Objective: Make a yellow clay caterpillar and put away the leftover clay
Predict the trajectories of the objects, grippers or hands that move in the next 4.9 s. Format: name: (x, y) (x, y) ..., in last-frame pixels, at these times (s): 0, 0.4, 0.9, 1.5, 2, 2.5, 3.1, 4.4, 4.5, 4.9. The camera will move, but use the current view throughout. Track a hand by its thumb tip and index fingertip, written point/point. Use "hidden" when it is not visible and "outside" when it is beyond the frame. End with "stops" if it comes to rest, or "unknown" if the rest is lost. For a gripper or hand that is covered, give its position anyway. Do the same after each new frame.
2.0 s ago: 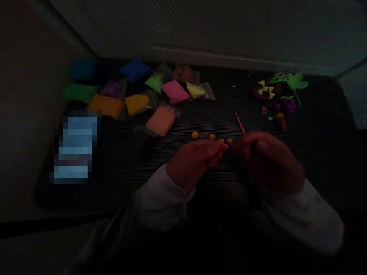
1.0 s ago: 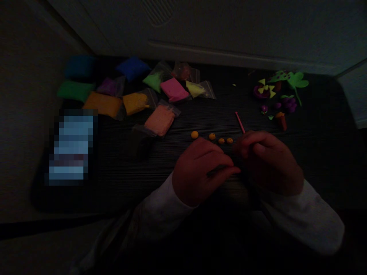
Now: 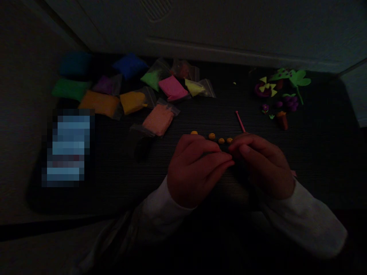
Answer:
left hand: (229, 163)/(231, 159) (231, 162)/(229, 160) (230, 161)/(230, 157) (225, 157)/(229, 155) (223, 155)/(226, 155) (237, 172)/(244, 173) (212, 173)/(214, 169) (190, 135)/(193, 128) (188, 133)/(191, 126) (186, 130)/(186, 124)
right hand: (239, 148)/(232, 150) (237, 148)/(229, 149) (235, 148)/(228, 149) (236, 146)/(228, 146) (243, 138)/(233, 138) (249, 133)/(238, 131) (247, 133)/(235, 130) (225, 134)/(220, 126) (216, 136)/(213, 127) (196, 137)/(191, 129)

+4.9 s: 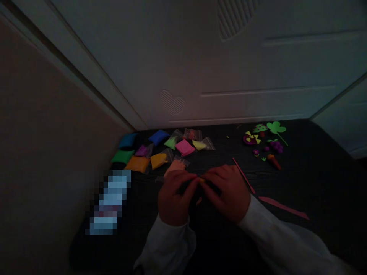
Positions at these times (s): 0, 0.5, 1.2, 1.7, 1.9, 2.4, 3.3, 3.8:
left hand: (196, 180)/(196, 176) (208, 192)/(213, 189) (214, 197)/(213, 186) (221, 207)/(217, 189) (221, 204)/(216, 187) (217, 199)/(211, 183) (209, 182)/(207, 171) unknown
right hand: (204, 185)/(200, 178) (212, 188)/(209, 191) (215, 194)/(214, 199) (219, 205)/(217, 205) (218, 204)/(216, 204) (217, 199)/(218, 200) (226, 175)/(222, 177) unknown

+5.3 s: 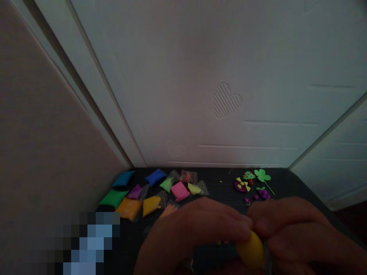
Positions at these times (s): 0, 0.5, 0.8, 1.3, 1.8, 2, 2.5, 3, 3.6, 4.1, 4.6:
large yellow clay ball: hidden (241, 226) (236, 218) (219, 180) (220, 178) (226, 185) (238, 205) (240, 207) (234, 202) (237, 203) (204, 171)

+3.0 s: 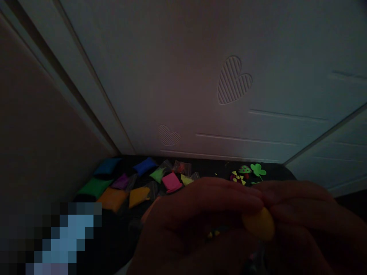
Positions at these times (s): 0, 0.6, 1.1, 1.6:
large yellow clay ball: (259, 223) hidden (259, 220) (206, 167)

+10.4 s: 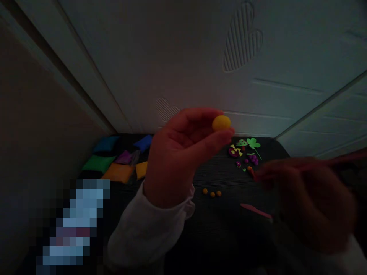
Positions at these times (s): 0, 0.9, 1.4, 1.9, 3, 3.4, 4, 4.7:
large yellow clay ball: (221, 124) (200, 204) (200, 199) (199, 199) (201, 201) stops
thin pink sculpting tool: (313, 166) (224, 180) stops
small black clay piece: hidden hidden hidden (212, 207) hidden hidden (221, 200) (220, 202)
left hand: (232, 135)/(223, 116) (201, 209)/(199, 199) (197, 204)/(199, 193) (195, 204)/(200, 195) (209, 209)/(211, 206) (211, 208)/(212, 207) (219, 203)/(220, 200) (220, 210)/(221, 209)
right hand: (260, 174)/(251, 176) (226, 184)/(226, 183) (225, 184)/(225, 183) (225, 185)/(225, 183) (225, 185)/(225, 183) (226, 185)/(225, 183) (227, 207)/(225, 202) (227, 212)/(224, 209)

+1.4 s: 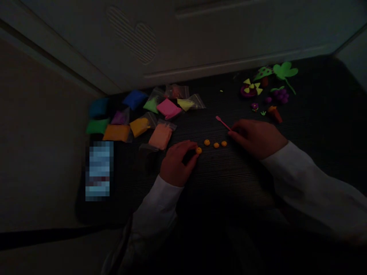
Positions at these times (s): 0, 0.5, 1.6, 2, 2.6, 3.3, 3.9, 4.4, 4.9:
small black clay piece: hidden (213, 158) hidden hidden (216, 148) (214, 151) hidden hidden hidden
left hand: (196, 155)/(197, 145) (193, 156)/(199, 147) (209, 160)/(211, 156) (211, 158)/(213, 157) (213, 152)/(216, 149) (214, 159)/(215, 158) (207, 154)/(210, 154) (204, 156)/(206, 156) (206, 160)/(204, 160)
right hand: (231, 133)/(232, 133) (230, 134)/(231, 133) (230, 134)/(232, 133) (231, 133)/(232, 132) (224, 156)/(219, 150) (224, 160)/(217, 157) (226, 155)/(219, 148) (226, 149)/(220, 141) (226, 148)/(222, 141)

